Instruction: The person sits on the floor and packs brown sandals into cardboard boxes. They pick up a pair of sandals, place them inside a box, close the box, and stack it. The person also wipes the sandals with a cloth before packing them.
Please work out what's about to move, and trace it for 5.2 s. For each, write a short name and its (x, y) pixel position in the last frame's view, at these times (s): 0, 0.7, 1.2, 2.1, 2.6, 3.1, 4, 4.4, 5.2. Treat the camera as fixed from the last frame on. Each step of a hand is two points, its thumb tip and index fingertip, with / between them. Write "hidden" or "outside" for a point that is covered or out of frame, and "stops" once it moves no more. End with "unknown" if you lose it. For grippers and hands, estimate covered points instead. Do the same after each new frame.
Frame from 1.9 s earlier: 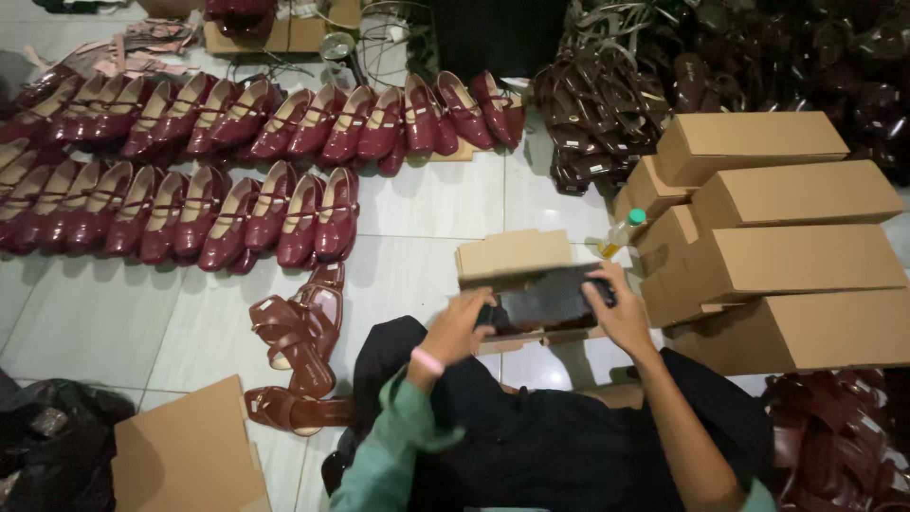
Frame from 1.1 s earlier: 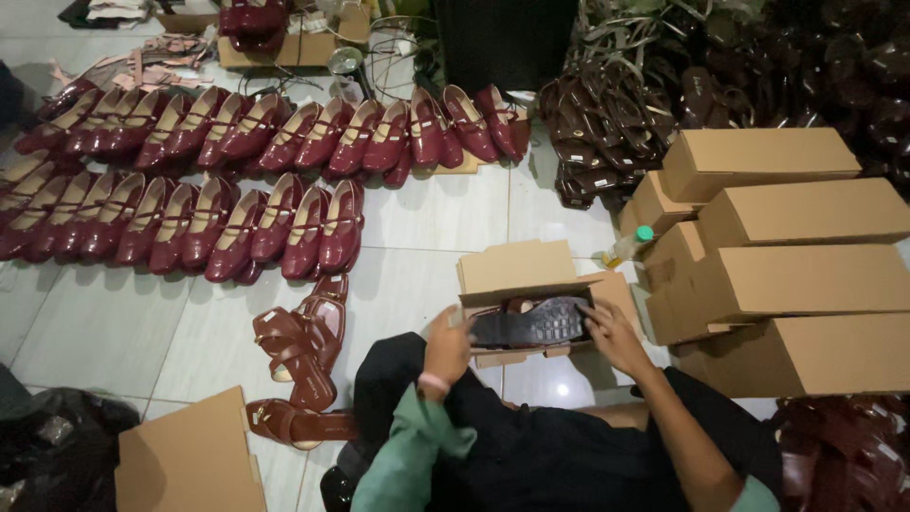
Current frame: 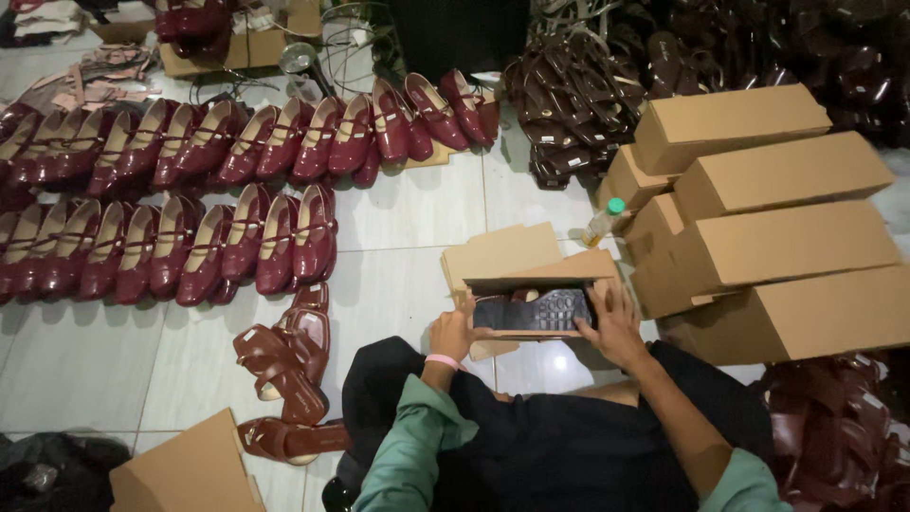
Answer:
cardboard shoe box: (532, 309) (529, 307) (527, 314) (550, 296) (836, 41) (842, 41) (754, 108) stops
cardboard shoe box: (576, 270) (576, 270) (576, 270) (576, 270) (576, 270) (576, 270) (556, 320) (545, 300) (544, 304)
left hand: (494, 334)/(472, 296) (487, 331)/(451, 289) (511, 348)/(513, 331) (532, 326)/(546, 273) (763, 103)/(779, 33) (730, 102)/(736, 51) (506, 383)/(505, 337) (493, 310)/(499, 281) (499, 319)/(509, 317)
right hand: (577, 322)/(591, 286) (520, 329)/(498, 302) (557, 345)/(536, 321) (601, 379)/(598, 361) (595, 351)/(590, 339) (597, 345)/(592, 335) (579, 368)/(580, 343) (545, 320)/(566, 300) (585, 327)/(585, 310)

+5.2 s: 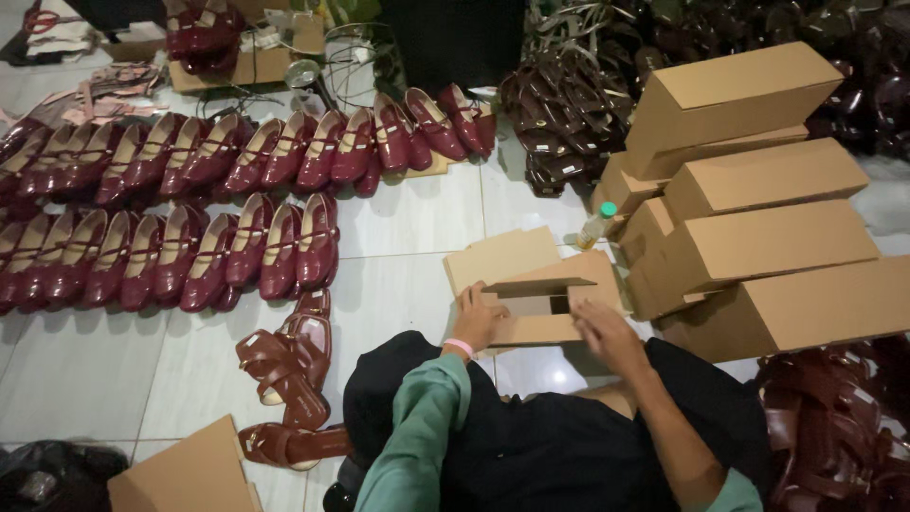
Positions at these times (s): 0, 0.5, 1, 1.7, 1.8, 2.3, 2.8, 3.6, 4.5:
cardboard shoe box: (540, 303) (545, 297) (547, 305) (504, 308) (509, 306) (498, 302) (510, 306) stops
brown sandal with black sole: (282, 377) (282, 377) (282, 377) (240, 401) (251, 397) (213, 416) (417, 414) (540, 411) (552, 360)
brown sandal with black sole: (291, 445) (291, 445) (291, 445) (291, 445) (291, 445) (258, 439) (505, 437) stops
left hand: (496, 318)/(506, 316) (504, 318)/(496, 299) (511, 317)/(491, 302) (281, 415)/(242, 432) (278, 412)/(226, 428) (229, 418)/(214, 411) (448, 439)/(424, 424) (454, 380)/(460, 359) (483, 378)/(453, 344)
right hand: (581, 323)/(580, 306) (600, 298)/(601, 284) (586, 312)/(602, 289) (543, 336)/(553, 310) (544, 336)/(552, 307) (548, 329)/(557, 309) (495, 436)/(488, 389) (620, 427)/(607, 370) (647, 332)/(619, 322)

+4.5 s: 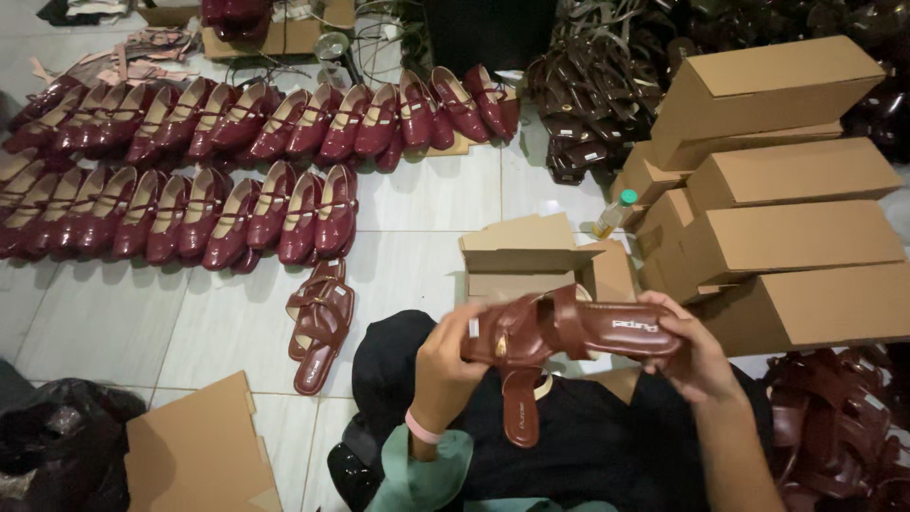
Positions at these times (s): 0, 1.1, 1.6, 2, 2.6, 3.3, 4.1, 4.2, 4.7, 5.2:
cardboard shoe box: (532, 270) (532, 270) (532, 270) (532, 270) (532, 270) (532, 270) (524, 278) (522, 275) (524, 279) (548, 287)
brown sandal with black sole: (572, 330) (520, 297) (520, 297) (520, 297) (520, 297) (520, 297) hidden hidden hidden hidden
brown sandal with black sole: (522, 404) (543, 376) (580, 376) (552, 365) (567, 380) (535, 279) (527, 283) (524, 280) (525, 285) (548, 294)
left hand: (501, 348)/(473, 313) (508, 417)/(516, 389) (522, 421)/(530, 396) (463, 379)/(493, 365) (509, 410)/(495, 360) (478, 305)/(491, 283) (477, 296)/(473, 271) (473, 295)/(473, 274) (481, 296)/(460, 266) (489, 308)/(483, 281)
right hand: (665, 313)/(637, 303) (582, 325)/(567, 309) (653, 338)/(641, 314) (641, 366)/(639, 346) (631, 327)/(627, 325) (583, 285)/(592, 265) (571, 288)/(580, 264) (568, 295)/(574, 272) (572, 295)/(576, 270) (611, 316)/(611, 278)

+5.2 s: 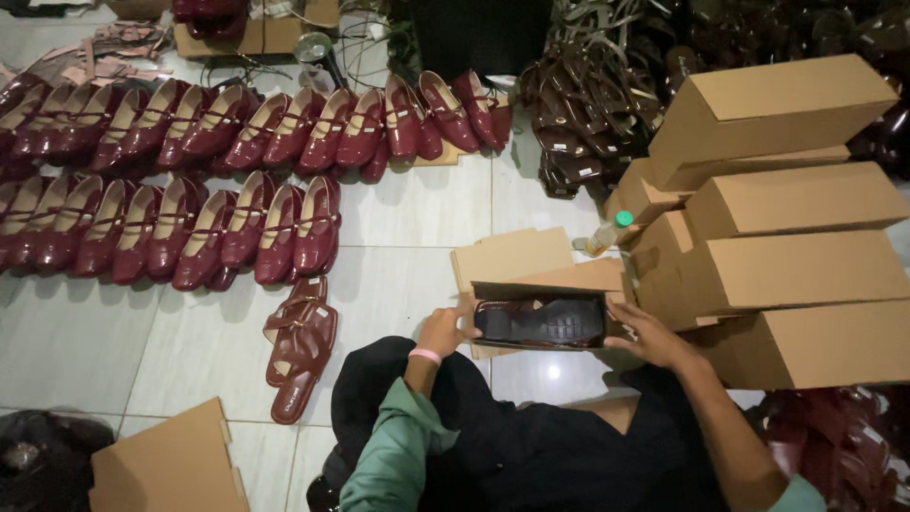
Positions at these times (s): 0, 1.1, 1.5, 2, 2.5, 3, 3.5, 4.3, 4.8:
cardboard shoe box: (540, 316) (533, 310) (533, 306) (538, 306) (536, 302) (533, 307) (531, 299) (770, 199) (765, 184)
cardboard shoe box: (586, 276) (586, 276) (586, 276) (586, 276) (586, 276) (586, 276) (586, 276) (586, 276) (568, 286)
brown sandal with black sole: (540, 323) (529, 314) (522, 315) hidden hidden hidden hidden hidden hidden
left hand: (478, 332)/(473, 303) (501, 333)/(480, 291) (497, 332)/(474, 298) (496, 335)/(499, 311) (514, 341)/(517, 324) (505, 332)/(515, 315) (509, 333)/(516, 313) (803, 250)/(839, 169) (792, 220)/(816, 170)
right hand: (606, 342)/(606, 301) (549, 311)/(576, 275) (510, 296)/(500, 261) (559, 341)/(538, 315) (577, 343)/(551, 318) (573, 346)/(553, 326) (576, 350)/(555, 325) (580, 389)/(574, 380) (583, 382)/(577, 378)

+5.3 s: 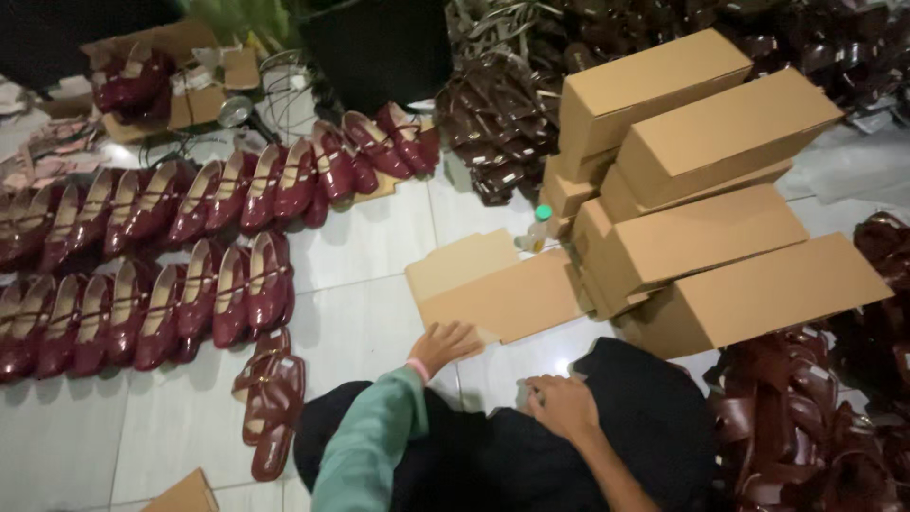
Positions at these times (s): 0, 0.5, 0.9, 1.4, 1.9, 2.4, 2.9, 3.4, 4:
cardboard shoe box: (506, 299) (492, 315) (481, 323) (472, 313) (478, 309) (481, 313) (464, 304) (475, 302) (483, 341)
left hand: (452, 350)/(478, 338) (470, 371)/(476, 361) (446, 375)/(405, 326) (445, 337)/(446, 320) (441, 323)/(449, 315) (453, 326)/(444, 313) (400, 290)/(410, 282) (393, 301)/(412, 307) (361, 330)/(382, 319)
right hand: (531, 397)/(528, 384) (523, 399)/(521, 379) (508, 359)/(518, 348) (496, 314)/(500, 303) (514, 326)/(514, 312) (517, 311)/(528, 282) (515, 332)/(529, 300) (544, 263)/(554, 261) (542, 304)/(547, 321)

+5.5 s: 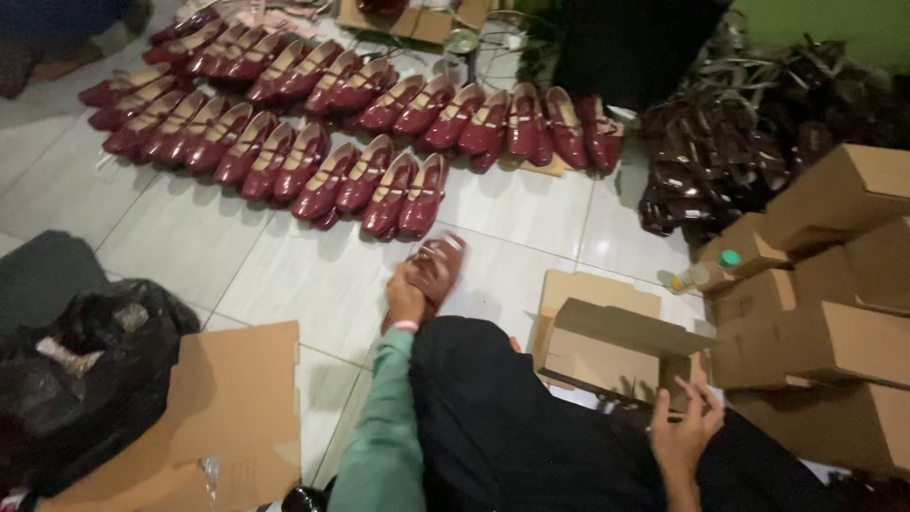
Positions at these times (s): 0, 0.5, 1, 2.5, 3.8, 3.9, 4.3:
cardboard shoe box: (623, 356) (665, 372) stops
brown sandal with black sole: (429, 276) (570, 391) (680, 420) (667, 407) (673, 385) stops
brown sandal with black sole: (438, 253) (559, 479) (647, 483) (602, 479) (700, 464) (702, 463) (709, 439)
left hand: (410, 276)/(415, 261) (561, 429)/(544, 416) (604, 414)/(636, 390) (594, 458)/(567, 424) (636, 449)/(649, 467) (643, 433)/(657, 463) (664, 454)/(658, 412)
right hand: (660, 394)/(676, 380) (553, 449)/(580, 399) (739, 468)/(773, 398) (695, 398)/(675, 359) outside/(769, 482) (771, 506)/(768, 464) (776, 494)/(760, 420)

